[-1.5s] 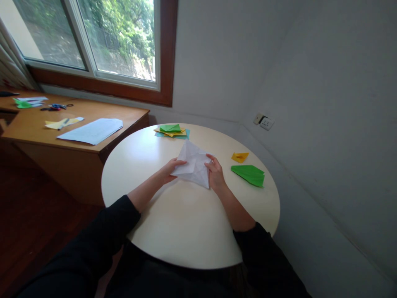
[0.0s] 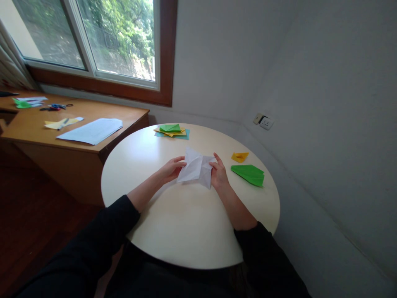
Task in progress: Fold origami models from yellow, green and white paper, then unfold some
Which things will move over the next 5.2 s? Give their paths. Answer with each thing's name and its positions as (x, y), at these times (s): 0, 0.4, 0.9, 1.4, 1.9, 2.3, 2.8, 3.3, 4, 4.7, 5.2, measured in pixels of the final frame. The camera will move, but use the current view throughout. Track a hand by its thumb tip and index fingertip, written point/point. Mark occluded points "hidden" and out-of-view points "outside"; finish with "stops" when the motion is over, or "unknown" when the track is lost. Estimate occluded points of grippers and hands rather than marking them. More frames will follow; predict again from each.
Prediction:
left hand: (188, 164)/(190, 159) (190, 163)/(182, 161) (192, 167)/(190, 162) (195, 168)/(194, 164) (190, 163)/(186, 166) (188, 160)/(186, 163) (186, 158)/(185, 159) (188, 159)/(187, 162) (189, 159)/(189, 158) (188, 156)/(183, 149) (185, 155)/(181, 147)
right hand: (210, 163)/(214, 153) (208, 163)/(212, 153) (210, 161)/(219, 153) (209, 161)/(218, 152) (209, 160)/(216, 153) (211, 160)/(218, 153) (211, 157)/(212, 157) (204, 161)/(204, 159) (201, 164)/(200, 160) (199, 164)/(197, 160) (204, 160)/(208, 152)

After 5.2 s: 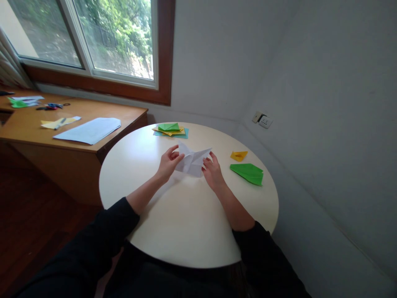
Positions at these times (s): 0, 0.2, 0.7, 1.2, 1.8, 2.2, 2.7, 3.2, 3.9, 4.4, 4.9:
white origami paper: (192, 161) (190, 158) (188, 158) (187, 160) (185, 158) (188, 163) (193, 169) (194, 169) (188, 164) (190, 165) (189, 168)
left hand: (185, 154)/(181, 146) (184, 153)/(182, 149) (185, 154)/(184, 151) (190, 158)/(185, 150) (188, 158)/(180, 149) (187, 156)/(188, 150) (190, 166)/(190, 151) (189, 161)/(185, 158) (180, 152)/(179, 157) (182, 155)/(180, 157) (186, 159)/(183, 157)
right hand: (204, 159)/(208, 151) (203, 159)/(216, 149) (192, 163)/(201, 159) (191, 163)/(200, 159) (189, 165)/(196, 159) (193, 165)/(197, 161) (194, 161)/(191, 160) (199, 160)/(193, 160) (201, 161)/(197, 161) (199, 162)/(198, 163) (197, 164)/(197, 167)

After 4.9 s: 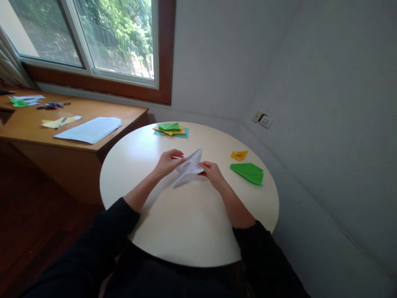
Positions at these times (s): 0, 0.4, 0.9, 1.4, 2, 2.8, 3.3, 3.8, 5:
left hand: (186, 158)/(183, 157) (181, 161)/(182, 161) (183, 164)/(187, 164) (189, 170)/(192, 167) (189, 169)/(193, 165) (180, 159)/(180, 162) (180, 157)/(181, 160) (181, 158)/(182, 161) (186, 164)/(185, 168)
right hand: (197, 164)/(197, 167) (197, 165)/(196, 168) (200, 164)/(198, 167) (202, 163)/(202, 166) (203, 164)/(202, 165) (210, 153)/(202, 154) (196, 169)/(197, 162) (199, 165)/(199, 164) (211, 158)/(210, 163)

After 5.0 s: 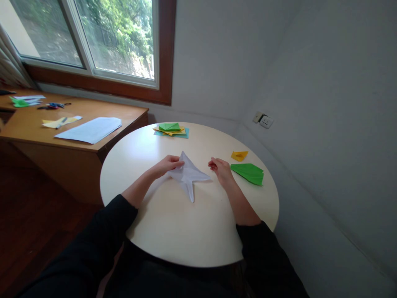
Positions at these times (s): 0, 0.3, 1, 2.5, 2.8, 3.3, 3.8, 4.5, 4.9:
white origami paper: (189, 174) (192, 177) (190, 183) (191, 190) (193, 182) (199, 165) (196, 162) (191, 161) (189, 161)
left hand: (186, 163)/(185, 167) (189, 168)/(187, 172) (191, 171)/(189, 175) (194, 173)/(183, 179) (190, 159)/(193, 163) (189, 163)/(192, 154) (194, 167)/(193, 160) (191, 165)/(192, 163) (192, 165)/(191, 164)
right hand: (211, 157)/(210, 163) (198, 170)/(195, 172) (194, 179)/(193, 177) (191, 175)/(194, 175) (195, 167)/(198, 169) (209, 156)/(212, 160) (205, 157)/(208, 160) (198, 160)/(200, 157) (194, 163)/(197, 158)

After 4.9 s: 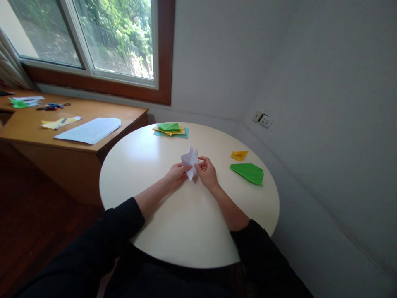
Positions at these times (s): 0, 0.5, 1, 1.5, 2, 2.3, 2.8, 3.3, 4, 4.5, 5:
white origami paper: (190, 161) (192, 160) (195, 160) (196, 161) (197, 162) (195, 160) (193, 158) (187, 157) (187, 158) (184, 155) (182, 158)
left hand: (193, 166)/(192, 165) (194, 165)/(194, 163) (192, 165)/(192, 161) (193, 166)/(192, 163) (190, 166)/(190, 163) (190, 164)/(188, 159) (190, 165)/(191, 163) (192, 166)/(191, 162) (189, 164)/(192, 160) (190, 159)/(189, 157) (192, 163)/(188, 159)
right hand: (195, 164)/(198, 159) (196, 163)/(200, 162) (196, 161)/(203, 158) (198, 161)/(200, 159) (202, 159)/(207, 152) (203, 159)/(205, 158) (200, 161)/(202, 159) (197, 162)/(197, 160) (195, 166)/(194, 159) (192, 172)/(188, 163) (196, 168)/(193, 165)

